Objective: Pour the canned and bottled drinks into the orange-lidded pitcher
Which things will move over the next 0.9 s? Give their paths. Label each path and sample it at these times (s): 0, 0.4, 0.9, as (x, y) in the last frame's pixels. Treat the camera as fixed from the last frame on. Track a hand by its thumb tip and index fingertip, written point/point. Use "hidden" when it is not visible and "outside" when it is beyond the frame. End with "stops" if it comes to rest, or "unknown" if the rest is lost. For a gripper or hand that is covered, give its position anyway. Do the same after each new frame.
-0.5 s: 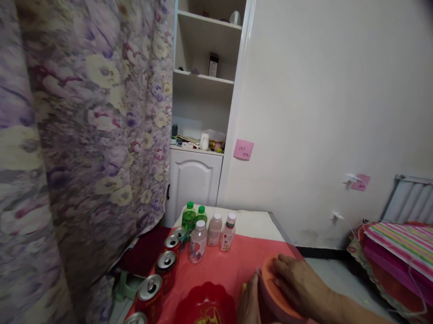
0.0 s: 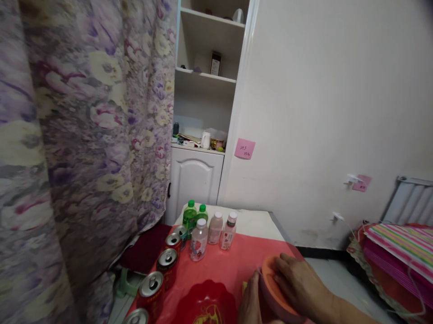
left hand: outside/(257, 272) outside/(262, 268) outside/(265, 271)
right hand: (280, 274)/(277, 278) (290, 265)/(283, 269) (284, 280)/(285, 286)

